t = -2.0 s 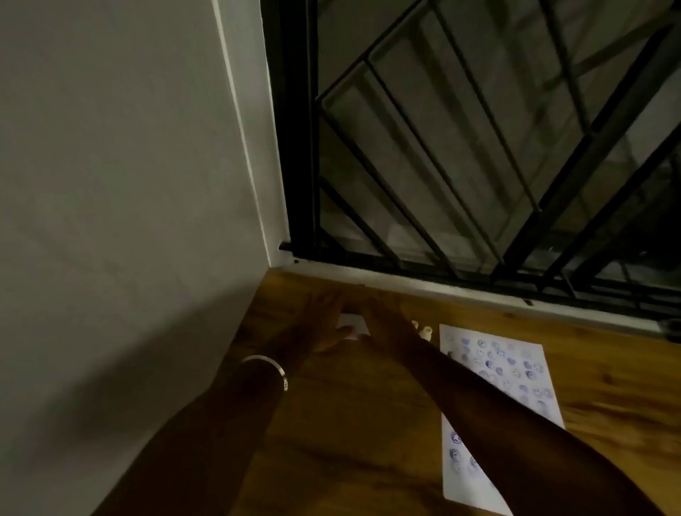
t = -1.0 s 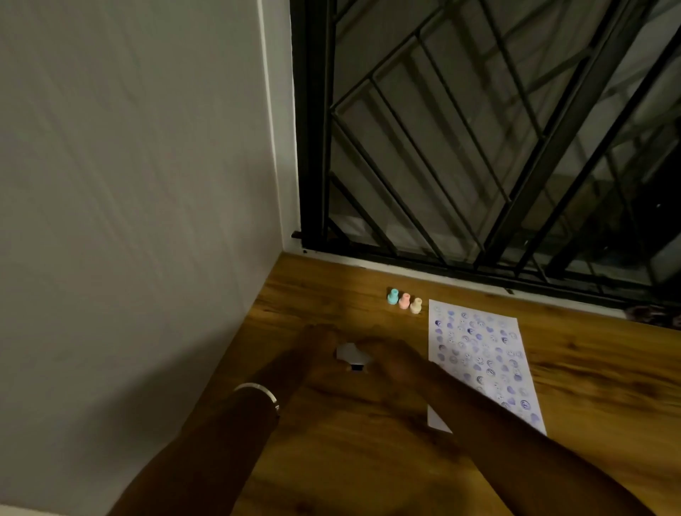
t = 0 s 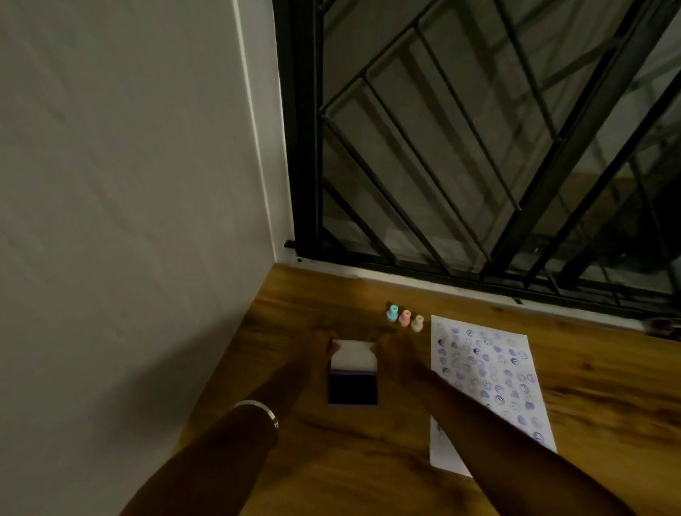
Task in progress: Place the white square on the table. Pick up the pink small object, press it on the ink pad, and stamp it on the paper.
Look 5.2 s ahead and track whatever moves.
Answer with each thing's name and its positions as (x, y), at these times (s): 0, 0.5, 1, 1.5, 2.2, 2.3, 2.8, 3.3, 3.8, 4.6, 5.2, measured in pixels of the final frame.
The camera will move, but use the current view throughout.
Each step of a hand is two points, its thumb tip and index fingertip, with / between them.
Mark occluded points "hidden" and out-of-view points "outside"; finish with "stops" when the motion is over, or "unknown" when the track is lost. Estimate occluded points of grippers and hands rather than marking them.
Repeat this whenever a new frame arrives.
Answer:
small yellow stamp: (417, 323) (417, 328) (417, 333) (361, 352) (353, 370) (348, 375) (366, 384) (384, 393) (403, 403) hidden hidden
left hand: (338, 337)/(337, 333) (339, 337)/(339, 341) (352, 336)/(351, 341) (364, 363)/(362, 354) (319, 387)/(317, 389) (326, 394)/(318, 396) (344, 405)/(327, 396) (345, 408)/(327, 403) (353, 398)/(353, 408) (469, 469)/(444, 449) (467, 469)/(444, 453)
right hand: (373, 342)/(368, 336) (403, 330)/(406, 308) (419, 327)/(423, 320) (359, 350)/(356, 351) (348, 373)/(351, 361) (343, 379)/(346, 365) (334, 404)/(338, 370) (334, 407)/(340, 371) (394, 421)/(401, 399) (497, 461)/(499, 446) (493, 467)/(488, 441)

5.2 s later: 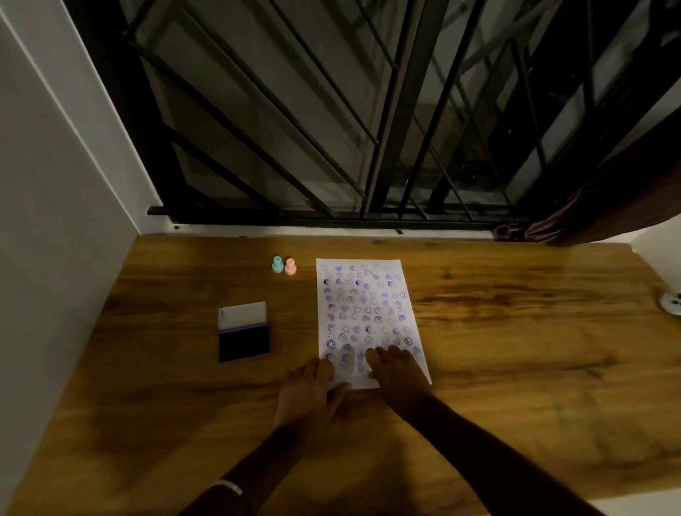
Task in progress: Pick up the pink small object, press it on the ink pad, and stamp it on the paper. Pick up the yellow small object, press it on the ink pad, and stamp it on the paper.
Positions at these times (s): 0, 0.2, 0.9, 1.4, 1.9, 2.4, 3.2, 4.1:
small yellow stamp: hidden hidden (356, 354) (284, 350) hidden hidden (299, 272) hidden
left hand: (349, 385)/(331, 377) (350, 385)/(331, 377) (329, 363)/(324, 363) (279, 342)/(293, 341) (251, 314)/(276, 320) (254, 294)/(279, 302) (255, 262)/(261, 268) (246, 265)/(254, 265)
right hand: (375, 376)/(369, 357) (373, 381)/(368, 363) (355, 361)/(358, 349) (288, 359)/(284, 348) (266, 354)/(257, 337) (260, 348)/(256, 317) (295, 275)/(300, 263) (286, 260)/(292, 258)

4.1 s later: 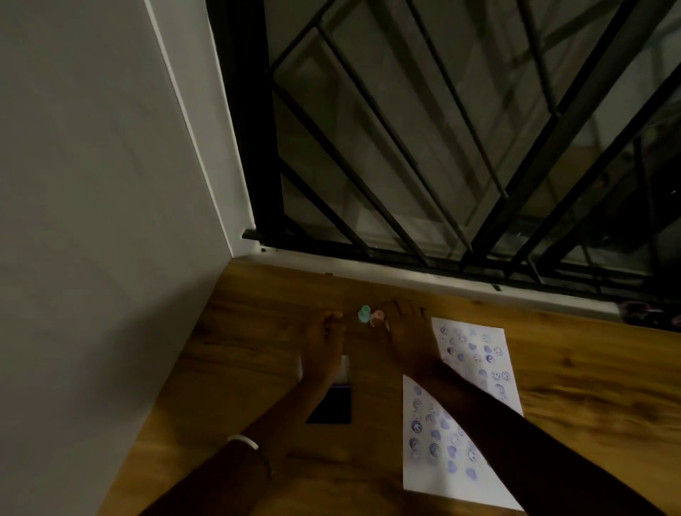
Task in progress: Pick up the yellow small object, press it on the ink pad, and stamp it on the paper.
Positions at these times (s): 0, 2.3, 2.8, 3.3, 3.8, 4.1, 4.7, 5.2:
small pink stamp: (378, 317) (331, 397) (468, 436) (494, 470) (484, 468) (477, 466) (463, 463) (387, 448)
left hand: (337, 316)/(345, 318) (289, 421)/(293, 423) (389, 455)/(390, 462) outside outside/(451, 513) outside/(457, 514) (430, 460)/(433, 452) (374, 459)/(380, 446)
right hand: (380, 316)/(384, 313) (327, 404)/(329, 401) (465, 436)/(467, 425) (494, 475)/(499, 452) (481, 497)/(485, 464) (479, 508)/(485, 472) (458, 468)/(464, 458) (385, 455)/(384, 456)

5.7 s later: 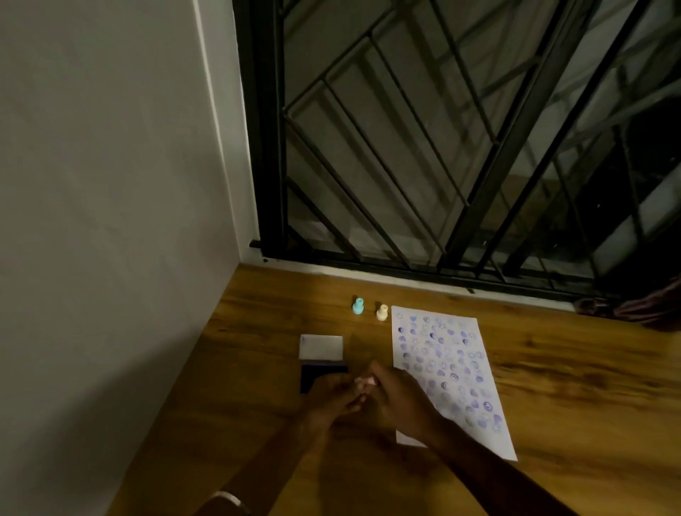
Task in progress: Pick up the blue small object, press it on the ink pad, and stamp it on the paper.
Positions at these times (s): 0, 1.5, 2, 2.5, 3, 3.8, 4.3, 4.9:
small pink stamp: (366, 382) (371, 308) stops
small blue stamp: (358, 306) (362, 318) (357, 384) (330, 378) (365, 380) (421, 384) (482, 428) hidden
left hand: (365, 384)/(367, 382) (366, 319)/(365, 321) (361, 391)/(358, 374) (304, 395)/(294, 383) (310, 396)/(303, 389) (363, 403)/(360, 404) (432, 438)/(417, 426) (430, 437)/(417, 427)
right hand: (365, 384)/(363, 384) (356, 315)/(360, 312) (363, 377)/(362, 378) (332, 376)/(329, 371) (316, 391)/(319, 356) (417, 394)/(417, 372) (477, 430)/(480, 409) (481, 441)/(479, 412)

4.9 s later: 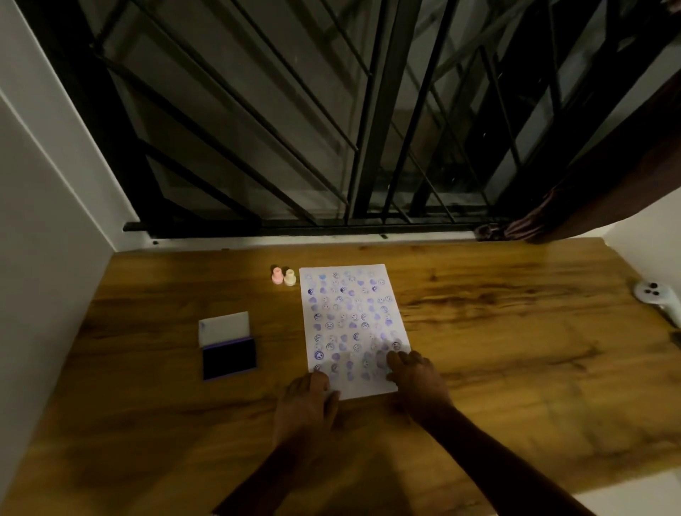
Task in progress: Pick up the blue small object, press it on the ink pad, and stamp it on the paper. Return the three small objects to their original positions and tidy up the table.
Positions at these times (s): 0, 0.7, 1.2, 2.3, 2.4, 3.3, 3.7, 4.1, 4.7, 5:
small blue stamp: hidden hidden (379, 361) (258, 363) (260, 357) (254, 274) stops
left hand: (340, 392)/(329, 384) (343, 395)/(333, 387) (335, 383)/(328, 383) (251, 357)/(262, 350) (252, 352)/(265, 347) (218, 329)/(195, 312) (220, 330)/(196, 314) (213, 330)/(192, 313) (194, 328)/(186, 310) (197, 323)/(191, 306)
right hand: (391, 380)/(388, 355) (391, 385)/(387, 364) (374, 368)/(375, 357) (262, 365)/(252, 357) (262, 362)/(254, 353) (260, 279)/(253, 267) (265, 280)/(257, 270) (253, 284)/(254, 267) (248, 327)/(251, 306) (249, 314)/(250, 297)

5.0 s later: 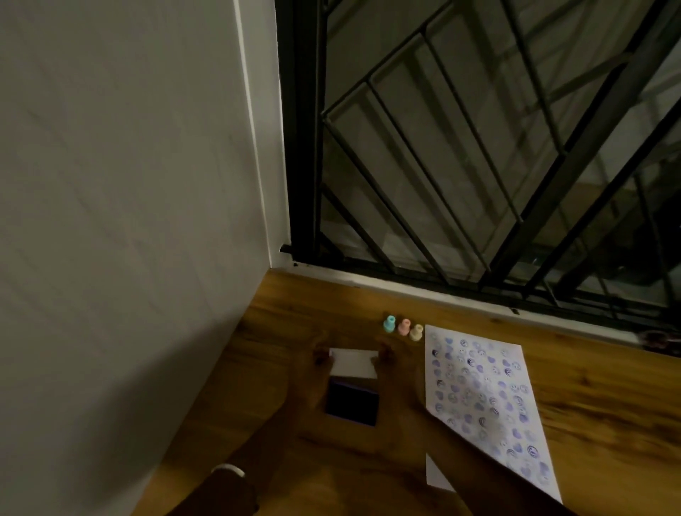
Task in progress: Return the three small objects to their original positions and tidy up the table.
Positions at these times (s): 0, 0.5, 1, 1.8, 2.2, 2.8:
white ink pad lid: (353, 363) (354, 397) (350, 409) (354, 408) (355, 402) (350, 346)
left hand: (331, 354)/(327, 335) (326, 403)/(339, 398) (324, 424)/(338, 415) (346, 417)/(343, 378) (342, 424)/(347, 412) (345, 383)/(346, 363)
right hand: (377, 359)/(380, 343) (379, 429)/(366, 405) (367, 441)/(360, 426) (365, 425)/(363, 389) (361, 430)/(358, 410) (358, 381)/(359, 348)

